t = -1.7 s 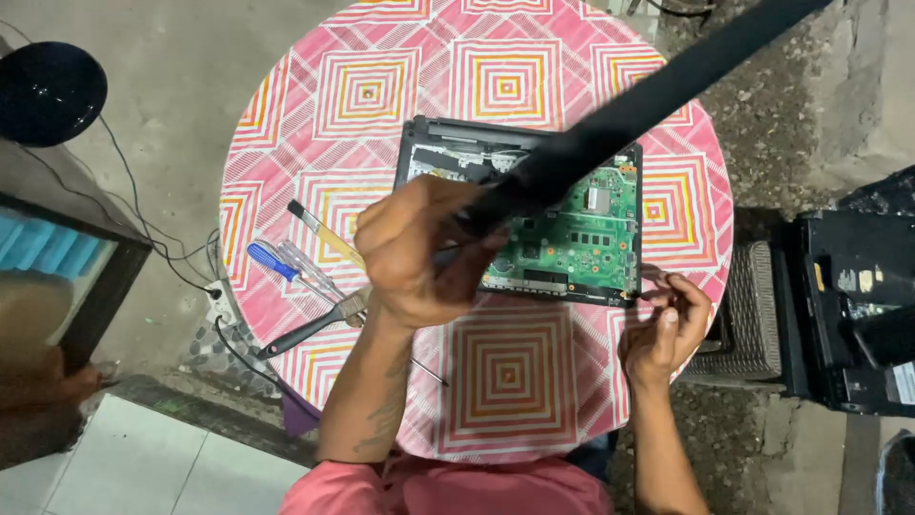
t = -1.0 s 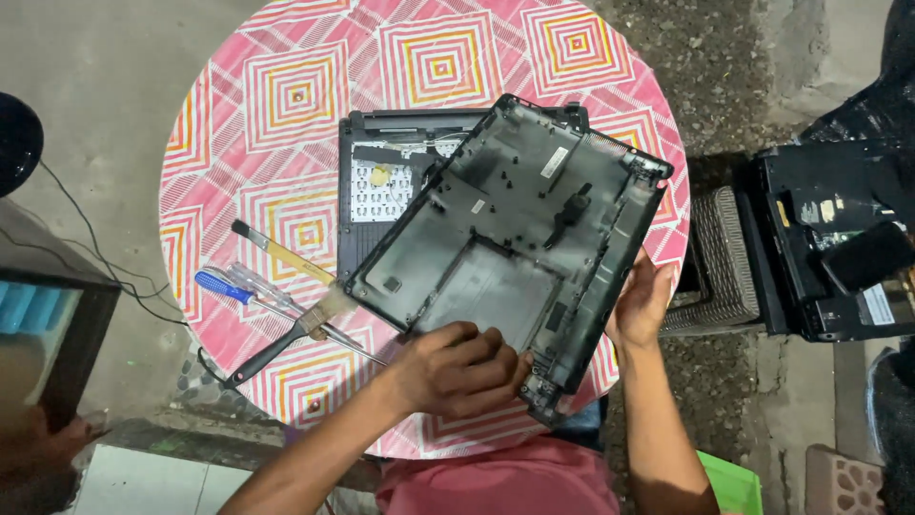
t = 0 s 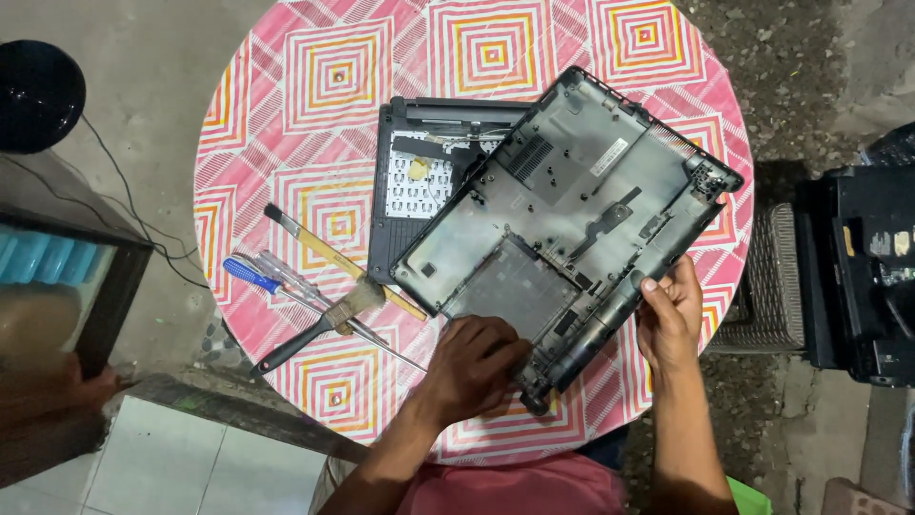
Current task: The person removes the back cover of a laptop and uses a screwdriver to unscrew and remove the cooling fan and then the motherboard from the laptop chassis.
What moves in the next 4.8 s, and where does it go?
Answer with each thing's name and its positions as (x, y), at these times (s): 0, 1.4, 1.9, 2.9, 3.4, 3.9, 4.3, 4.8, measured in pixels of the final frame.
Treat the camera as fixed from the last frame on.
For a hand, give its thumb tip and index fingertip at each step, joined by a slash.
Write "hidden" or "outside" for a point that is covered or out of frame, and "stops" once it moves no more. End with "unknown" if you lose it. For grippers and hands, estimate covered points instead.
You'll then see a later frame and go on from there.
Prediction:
black laptop back cover: (565, 236) (576, 253) (505, 179) (394, 16) (396, 102) stops
opened ASUS laptop: (429, 172) (429, 172) (429, 172) (429, 172) (429, 172) (534, 211) (541, 229) (533, 226)
left hand: (521, 363)/(527, 347) (485, 365)/(502, 341) (422, 278)/(373, 248) (309, 79)/(285, 68) (360, 137)/(345, 112) (401, 223)/(395, 186) (408, 259)/(403, 222) (484, 349)/(480, 335)
right hand: (640, 280)/(660, 242) (674, 286)/(681, 252) (600, 220)/(612, 188) (516, 296)/(518, 251) (518, 295)/(514, 253) (559, 307)/(551, 264) (569, 331)/(566, 293) (622, 280)/(642, 266)

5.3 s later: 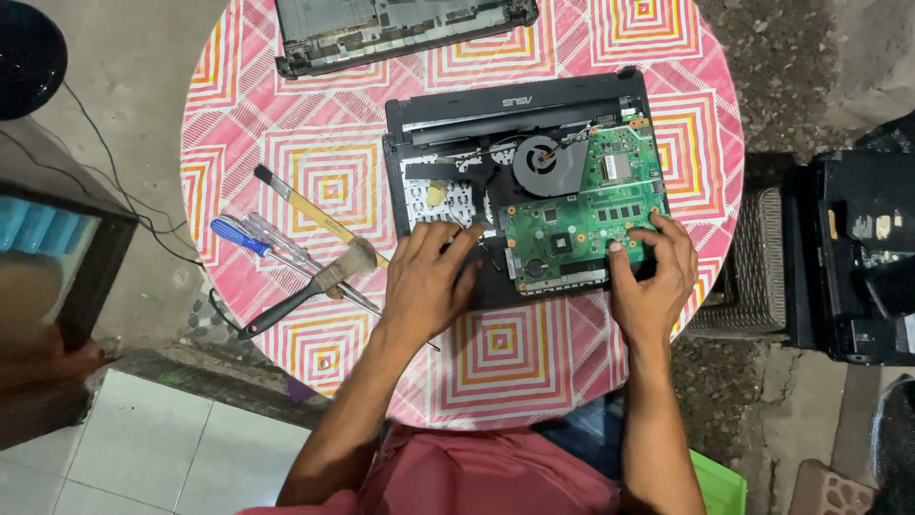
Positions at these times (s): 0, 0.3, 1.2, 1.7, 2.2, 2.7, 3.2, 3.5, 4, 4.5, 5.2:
black plastic T-shaped bracket: (473, 176) (468, 178) (377, 157) (356, 161) (359, 148) (355, 137) stops
long blue-handled screwdriver: (309, 275) (309, 275) (309, 275) (309, 275) (309, 275) (309, 275) (309, 275) (309, 275) (308, 275) (287, 255) (285, 255)
left hand: (474, 267)/(477, 236) (482, 252)/(484, 226) (399, 205)/(381, 208) (359, 205)/(354, 221) (331, 212)/(324, 185) (369, 219)/(356, 214) (347, 216)/(353, 203) (259, 252)/(250, 241) (270, 224)/(236, 212) (232, 221)/(200, 213) (247, 214)/(211, 206)
right hand: (613, 245)/(631, 238) (613, 247)/(631, 237) (615, 249)/(630, 238) (618, 248)/(625, 238) (619, 246)/(628, 237) (642, 247)/(647, 246) (631, 246)/(635, 246) (634, 243)/(635, 246) (633, 244)/(634, 245) (633, 244)/(634, 244) (329, 281)/(309, 253)

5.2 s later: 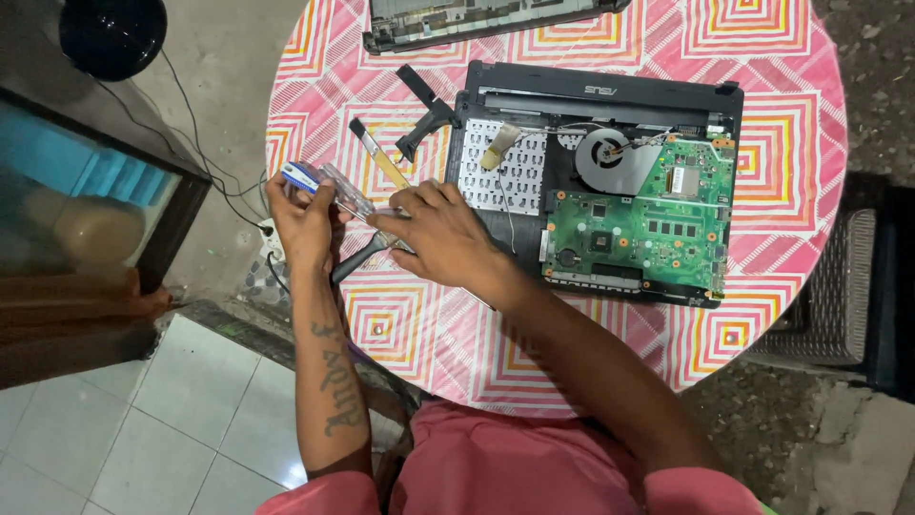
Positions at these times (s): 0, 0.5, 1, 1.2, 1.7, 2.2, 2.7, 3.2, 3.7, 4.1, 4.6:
long blue-handled screwdriver: (365, 219) (363, 236) (343, 228) (345, 234) (341, 241) (328, 243) (436, 265) (466, 256) (437, 248) (435, 235) (568, 275)
black-handled paintbrush: (372, 248) (377, 263) (393, 274) (490, 262) (498, 365) (508, 331) (506, 328) (528, 334) stops
clear-handled screwdriver: (357, 200) (376, 223) (419, 226) (527, 216) (494, 328) (501, 304) (516, 309) stops
left hand: (323, 181)/(292, 170) (330, 182)/(316, 157) (312, 172)/(294, 150) (324, 179)/(306, 154) (320, 179)/(311, 161) (318, 182)/(306, 159) (435, 209)/(420, 178) (420, 176)/(441, 157) (381, 160)/(398, 154) (382, 136)/(400, 147) (586, 205)/(598, 170)
right hand: (394, 252)/(378, 223) (387, 274)/(374, 254) (438, 287)/(398, 260) (535, 296)/(498, 261) (539, 376)/(506, 345) (528, 360)/(528, 325) (523, 339)/(505, 320) (491, 299)/(475, 323) (488, 327)/(474, 351) (509, 334)/(466, 339) (541, 330)/(535, 311)

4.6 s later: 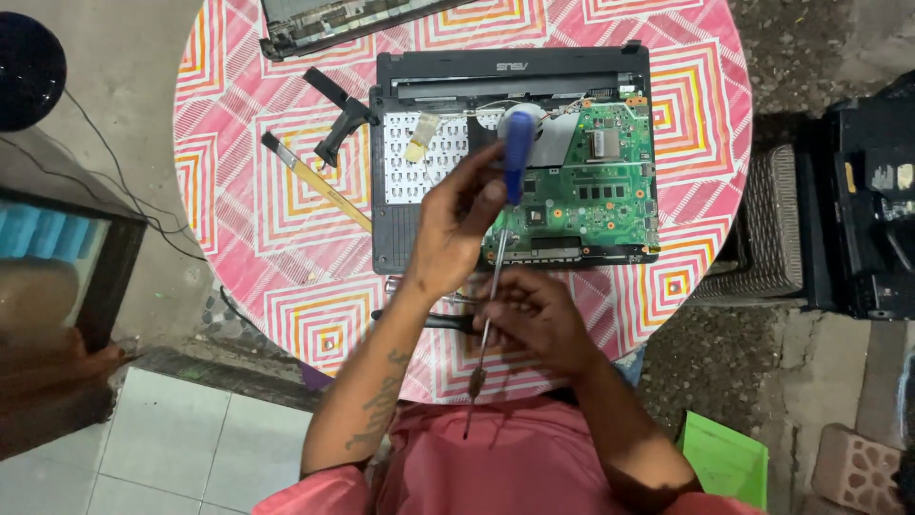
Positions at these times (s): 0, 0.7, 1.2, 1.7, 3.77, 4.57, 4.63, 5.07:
long blue-handled screwdriver: (500, 255) (702, 209) (698, 205) (699, 210) outside outside outside outside
left hand: (501, 182)/(508, 145) (498, 262)/(500, 165) (507, 250)/(498, 161) (555, 167)/(517, 90) (561, 77)/(567, 72) (553, 78)/(569, 72) (554, 78)/(569, 73) (551, 78)/(567, 60)
right hand: (486, 314)/(478, 296) (697, 218)/(675, 227) (690, 220)/(670, 231) (685, 223)/(681, 235) outside unknown

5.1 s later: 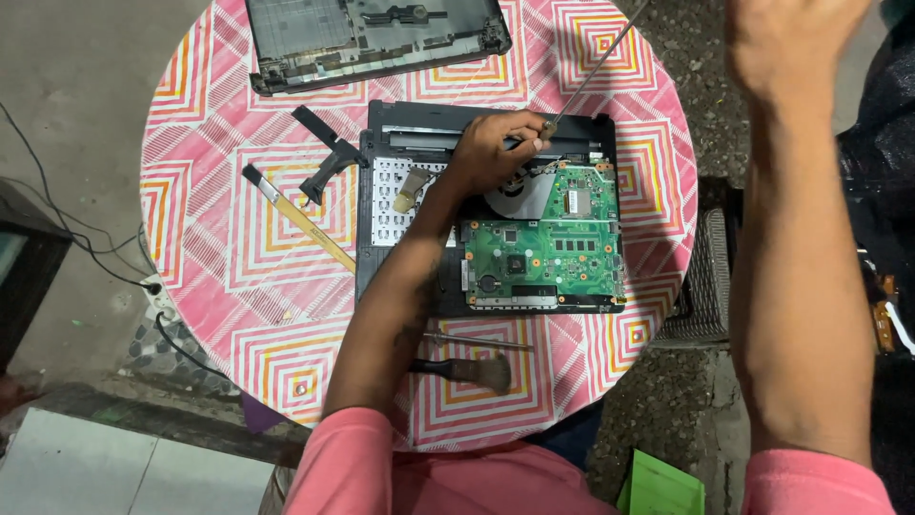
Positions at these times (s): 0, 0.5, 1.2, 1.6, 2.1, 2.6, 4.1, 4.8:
long blue-handled screwdriver: (623, 31) (631, 27) (625, 41) (611, 48) (626, 53) (662, 68) (691, 238) (681, 239)
left hand: (536, 141)/(551, 126) (552, 135)/(559, 120) (539, 141)/(548, 133) (537, 147)/(532, 148) (545, 150)/(532, 146) (517, 148)/(542, 135) (551, 145)/(540, 154) (558, 145)/(536, 158)
right hand: outside (674, 10)/(701, 20) (647, 1)/(628, 31) (632, 15)/(622, 27) (623, 32)/(616, 52) (696, 26)/(678, 58) (719, 222)/(686, 232) (692, 227)/(672, 243)

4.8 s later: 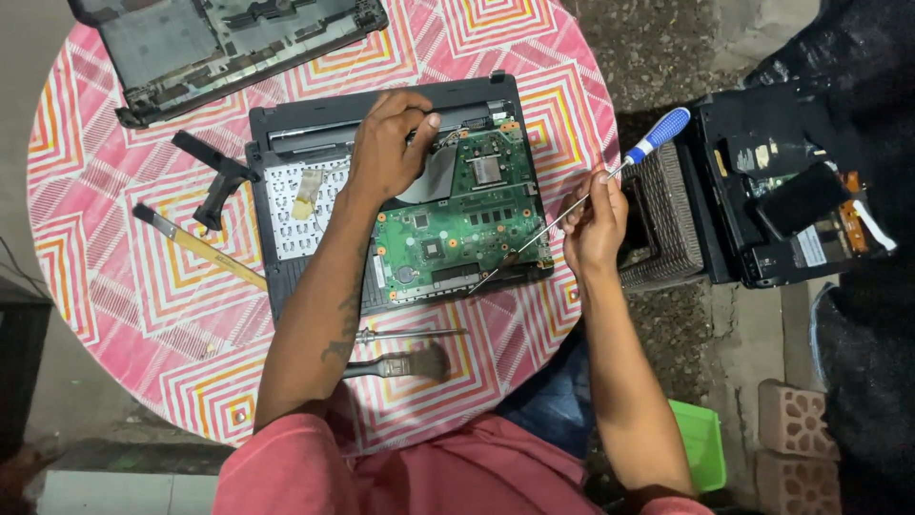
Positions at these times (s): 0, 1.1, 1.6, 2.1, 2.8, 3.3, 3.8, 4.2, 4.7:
grey laptop cooling fan: (430, 175) (430, 175) (430, 175) (442, 157) (437, 157) (427, 159) (398, 157) (398, 165) (413, 143)
left hand: (436, 117)/(428, 134) (440, 121)/(431, 142) (448, 125)/(421, 140) (461, 181)/(432, 155) (455, 183)/(422, 155) (435, 165)/(439, 138) (385, 107)/(401, 112) (392, 131)/(399, 116) (395, 109)/(392, 65)
right hand: (601, 173)/(586, 195) (620, 173)/(597, 193) stops

